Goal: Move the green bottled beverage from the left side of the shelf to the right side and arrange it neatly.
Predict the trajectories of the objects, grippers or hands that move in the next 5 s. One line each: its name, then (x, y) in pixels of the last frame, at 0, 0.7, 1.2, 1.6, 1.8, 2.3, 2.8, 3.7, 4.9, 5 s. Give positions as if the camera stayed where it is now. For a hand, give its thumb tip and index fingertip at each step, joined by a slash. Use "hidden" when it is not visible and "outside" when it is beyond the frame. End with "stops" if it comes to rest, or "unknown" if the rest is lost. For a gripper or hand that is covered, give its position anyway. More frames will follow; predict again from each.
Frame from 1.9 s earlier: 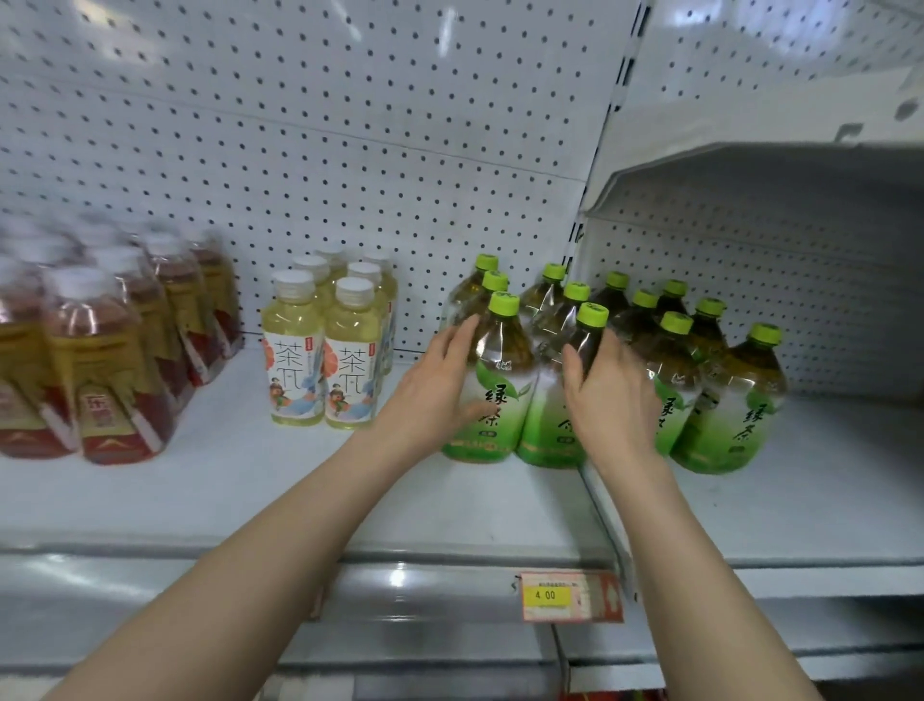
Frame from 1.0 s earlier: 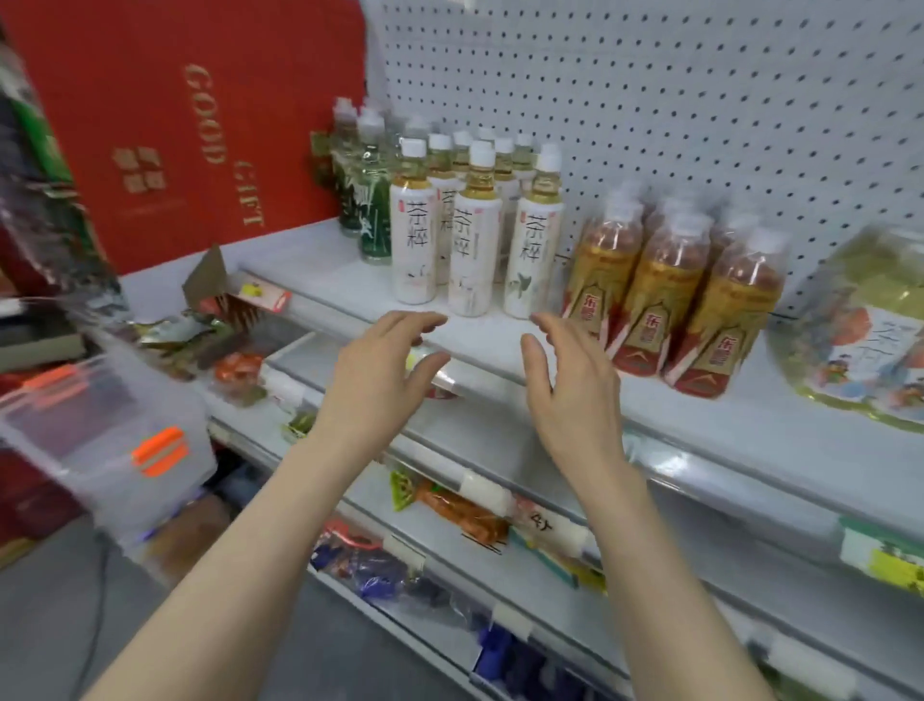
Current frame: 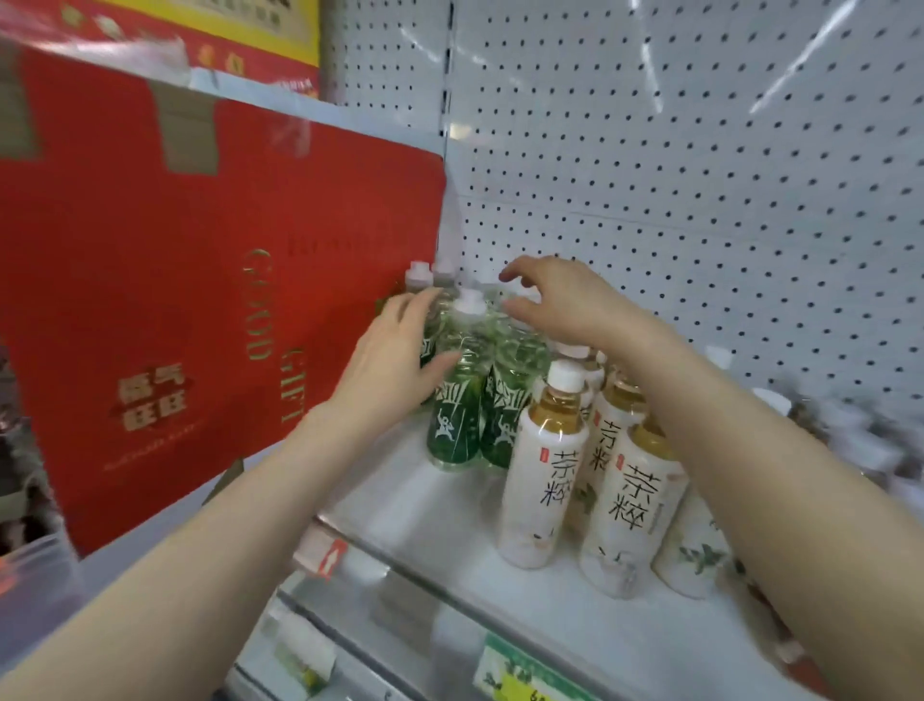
green sports drink bottle: (422, 330) (378, 390) (383, 383) (382, 383) (382, 384) (383, 381) (385, 380) (391, 367) (389, 359) (389, 359)
green sports drink bottle: (461, 387) (475, 399) (468, 398) (468, 398) (468, 398) (468, 398) (432, 383) (436, 376) stops
green sports drink bottle: (511, 387) (511, 387) (511, 387) (513, 320) (468, 318) (436, 299) stops
left hand: (460, 350)/(435, 282) (384, 311)/(377, 293) (393, 307)/(390, 283) (393, 307)/(391, 283) (393, 308)/(391, 283) (399, 317)/(392, 280) (401, 341)/(382, 293) (400, 346)/(390, 295) (547, 424)/(553, 372) (536, 364)/(543, 333)
right hand: (503, 299)/(503, 277) (461, 333)/(464, 318) (495, 296)/(501, 280) (508, 304)/(510, 289) (476, 304)/(473, 291) (446, 281)/(466, 278) (428, 322)/(433, 286) (416, 330)/(460, 290) (636, 376)/(648, 367) (727, 323)/(725, 321)

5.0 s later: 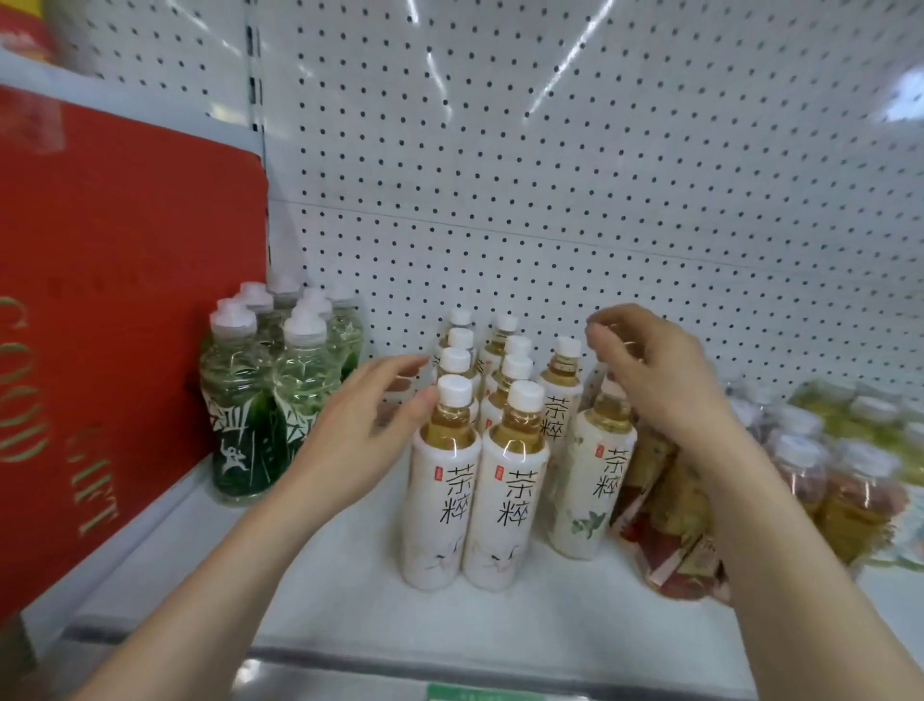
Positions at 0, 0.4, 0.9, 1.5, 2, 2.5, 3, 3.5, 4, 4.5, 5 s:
white tea bottle with green leaf label: (593, 474) (594, 467) (599, 521) (439, 547) (444, 530) (444, 527) stops
white tea bottle with pale flower label: (557, 412) (557, 412) (557, 412) (557, 412) (558, 409) (576, 526) (515, 532) (517, 525) (518, 523) (517, 526) (520, 531)
left hand: (439, 391)/(432, 354) (480, 397)/(476, 366) (444, 455)/(433, 389) (470, 568)/(431, 458) (464, 559)/(430, 452) (460, 563)/(422, 451) (453, 557)/(421, 447) (462, 557)/(424, 443) (458, 549)/(423, 440) (470, 534)/(424, 426) (443, 352)/(452, 335)
right hand: (592, 324)/(586, 320) (575, 358)/(595, 368) (606, 429)/(624, 407) (426, 443)/(458, 409) (538, 382)/(559, 369) (568, 490)/(594, 457) (498, 508)/(519, 466) (511, 488)/(532, 442) (518, 481)/(527, 451) (504, 453)/(536, 408) (509, 342)/(510, 335)

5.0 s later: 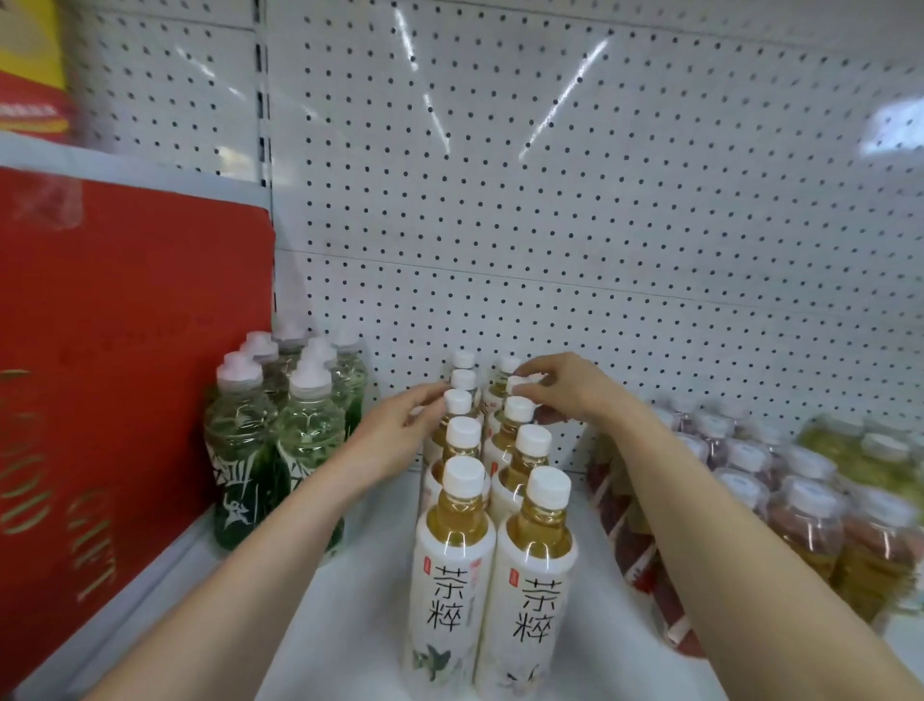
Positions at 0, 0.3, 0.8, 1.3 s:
left hand: (448, 402)/(456, 383) (450, 423)/(462, 392) (456, 514)/(458, 471) (478, 542)/(461, 468)
right hand: (513, 388)/(514, 379) (520, 382)/(507, 372) (562, 464)/(546, 458) (516, 500)/(522, 483)

